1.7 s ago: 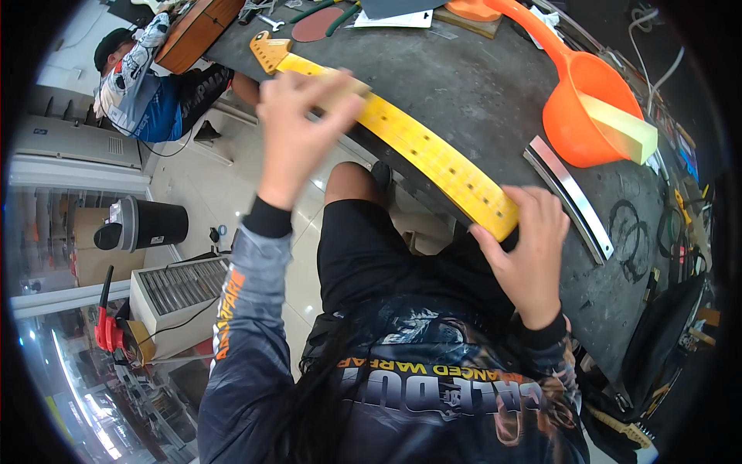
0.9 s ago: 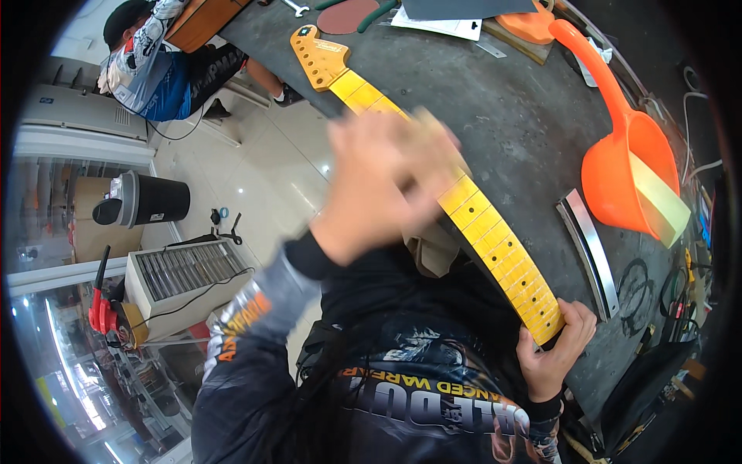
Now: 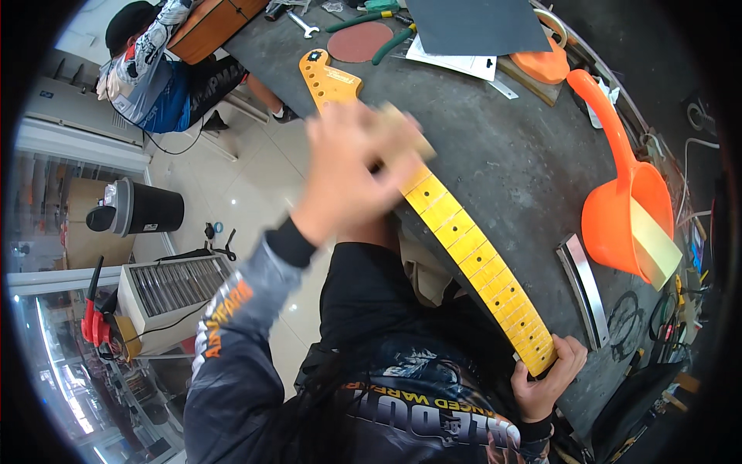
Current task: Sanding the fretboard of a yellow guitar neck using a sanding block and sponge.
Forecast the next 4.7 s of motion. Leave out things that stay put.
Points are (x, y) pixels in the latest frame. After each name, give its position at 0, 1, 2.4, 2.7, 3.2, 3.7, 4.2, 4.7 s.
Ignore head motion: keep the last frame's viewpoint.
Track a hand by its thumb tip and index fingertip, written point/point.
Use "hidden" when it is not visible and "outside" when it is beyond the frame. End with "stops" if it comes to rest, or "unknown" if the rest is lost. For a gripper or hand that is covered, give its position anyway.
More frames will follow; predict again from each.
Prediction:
wooden sanding block with dark sandpaper: (397, 139) (387, 126) (401, 173) (371, 142) (389, 170) (378, 156) (504, 275) (491, 239)
left hand: (415, 170)/(417, 139) (401, 156)/(399, 121) (411, 195)/(414, 153) (397, 174)/(394, 136) (400, 183)/(396, 143) (413, 193)/(406, 157) (499, 288)/(508, 260) (497, 269)/(504, 242)

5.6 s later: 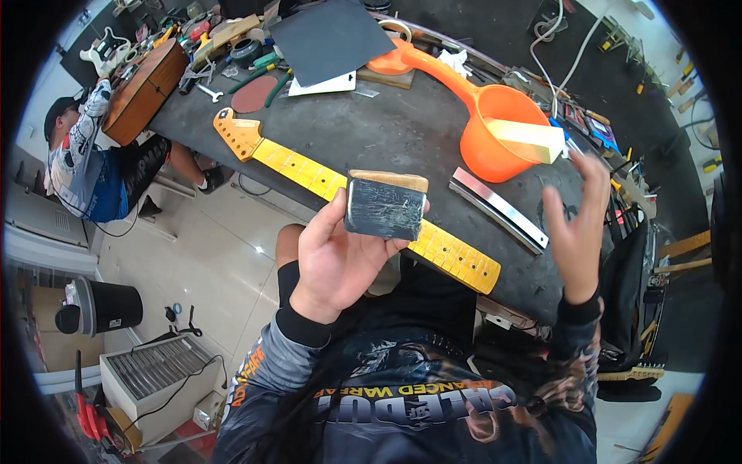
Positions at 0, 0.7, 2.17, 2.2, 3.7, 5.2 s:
wooden sanding block with dark sandpaper: (385, 205) (399, 209) hidden hidden (532, 102) (523, 94)
pale yellow sponge: (525, 140) (525, 140) (543, 103) (544, 103) (532, 125) (524, 127)
left hand: (326, 187)/(385, 171) (340, 193)/(404, 184) (502, 150)/(491, 136) (498, 149)/(488, 137) (536, 97)/(510, 93) (532, 81)/(510, 87)
right hand: (543, 201)/(566, 160) (428, 243)/(440, 199) (537, 86)/(558, 97) (536, 86)/(557, 96) (536, 122)/(530, 90) (531, 138)/(531, 110)

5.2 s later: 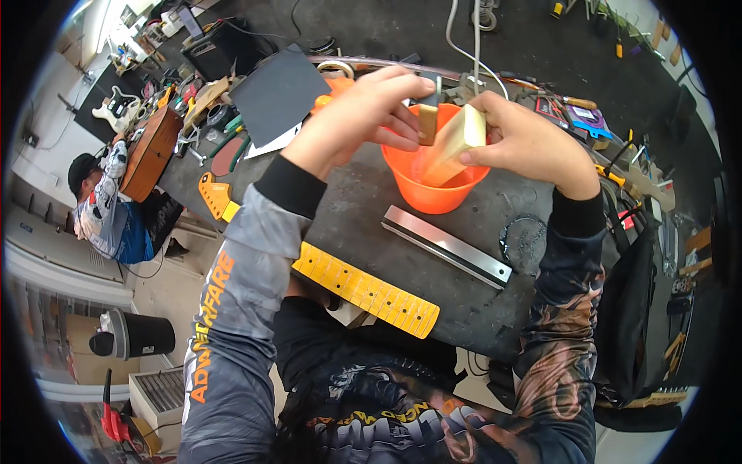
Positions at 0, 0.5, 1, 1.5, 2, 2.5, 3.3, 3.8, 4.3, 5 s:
wooden sanding block with dark sandpaper: (429, 110) (408, 100) (337, 147) (313, 264) (261, 221) (295, 185) (381, 175) (390, 185) stops
pale yellow sponge: (452, 145) (447, 146) (451, 153) (460, 153) (457, 155) (453, 155) (447, 145) (456, 114) (470, 94) (476, 93)
left hand: (439, 89)/(431, 102) (381, 67)/(420, 90) (300, 119)/(356, 126) (321, 280)/(310, 252) (228, 218)/(265, 197) (278, 180)/(298, 165) (382, 197)/(381, 157) (406, 157)/(405, 87) (470, 146)/(471, 116) (485, 144)/(478, 122)
right hand: (462, 156)/(471, 119) (457, 157)/(468, 121) (472, 167)/(479, 118) (500, 142)/(500, 98) (484, 154)/(483, 109) (473, 157)/(476, 111) (466, 153)/(464, 108) (461, 114)/(473, 63) (475, 67)/(513, 71) (468, 74)/(513, 78)

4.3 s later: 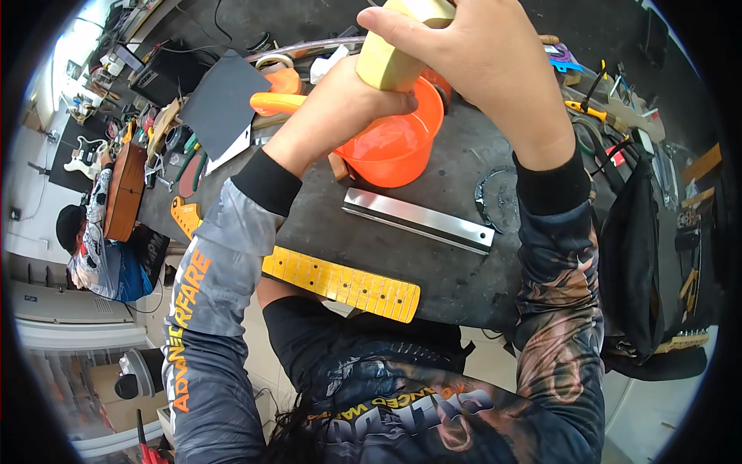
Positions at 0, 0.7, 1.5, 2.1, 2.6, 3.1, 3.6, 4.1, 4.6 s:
pale yellow sponge: (397, 49) (405, 46) (405, 44) (406, 45) (403, 45) (391, 52) (394, 60) (397, 56) (379, 39)
left hand: (416, 105)/(413, 73) (434, 99)/(424, 78) (436, 92)/(425, 70) (428, 93)/(420, 71) (426, 96)/(417, 73) (420, 92)/(396, 47) (404, 74)/(394, 32) (385, 47)/(376, 19) (412, 70)/outside
right hand: (383, 16)/(437, 9) (374, 25)/(438, 17) (373, 21)/(443, 12) (370, 20)/(441, 10) (366, 21)/(437, 12) (368, 17)/(448, 21) (412, 46)/(448, 25) (398, 32)/(440, 17) outside/(442, 9)

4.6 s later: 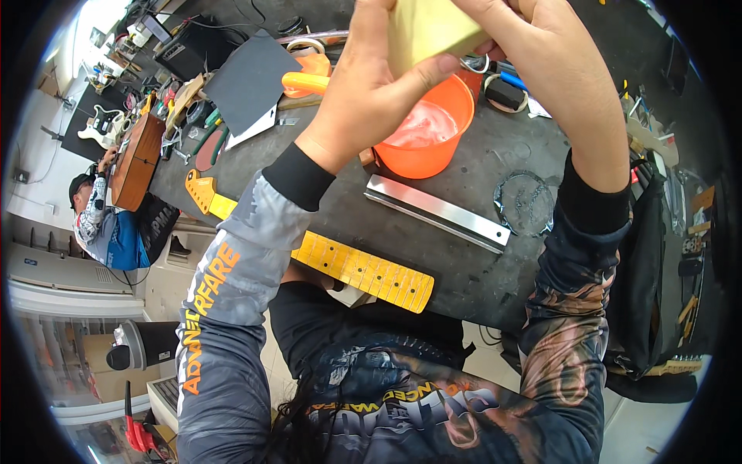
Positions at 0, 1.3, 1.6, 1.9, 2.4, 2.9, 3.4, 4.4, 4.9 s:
pale yellow sponge: (429, 31) (351, 95) (342, 221) (398, 276) (359, 267) (278, 229) (217, 199) (193, 204) (244, 227)
left hand: (454, 66)/outside (339, 137)/(331, 65) (339, 261)/(349, 206) (413, 318)/(436, 291) (381, 307)/(403, 278) (285, 252)/(291, 221) (228, 213)/(220, 190) (206, 205)/(191, 190) (257, 231)/(241, 208)
right hand: outside/(489, 13) (362, 149)/(371, 38) (420, 228)/(422, 123) (457, 320)/(467, 250) (430, 307)/(457, 234) (428, 307)/(449, 241) (432, 306)/(450, 243) (438, 304)/(451, 245) (441, 306)/(454, 246)

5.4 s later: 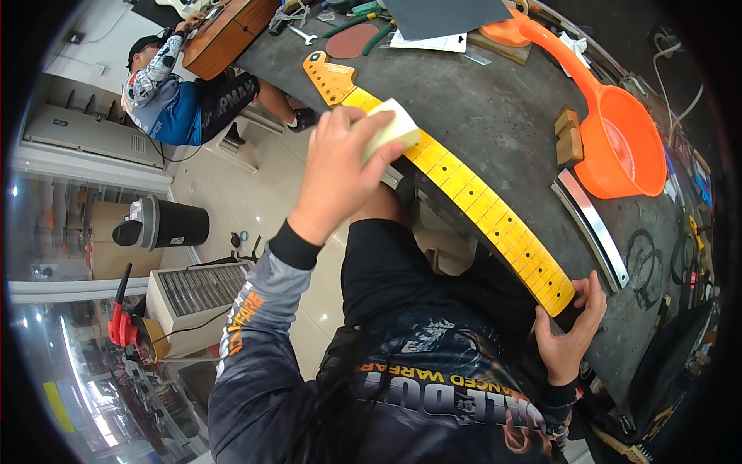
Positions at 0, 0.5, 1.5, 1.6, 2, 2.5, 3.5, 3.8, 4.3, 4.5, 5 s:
pale yellow sponge: (377, 135) (424, 154) (539, 290) (537, 268) (552, 338) (552, 287) (649, 128) (642, 121) stops
left hand: (390, 139)/(378, 109) (451, 174)/(449, 135) (545, 336)/(575, 307) (548, 316)/(575, 287) (544, 368)/(576, 323) (521, 233)/(572, 203) (620, 94)/(602, 66) (606, 84)/(595, 59) (550, 163)/(538, 111) (555, 165)/(545, 118) (553, 148)/(548, 110)
right hand: (546, 312)/(594, 269) (546, 311)/(594, 269) (545, 305)/(618, 288) (545, 303)/(616, 286) (542, 311)/(615, 288) (542, 348)/(522, 312) (681, 177)/(675, 150) (672, 169)/(666, 146) (682, 192)/(686, 171) (687, 193)/(692, 174) (681, 195)/(688, 175)

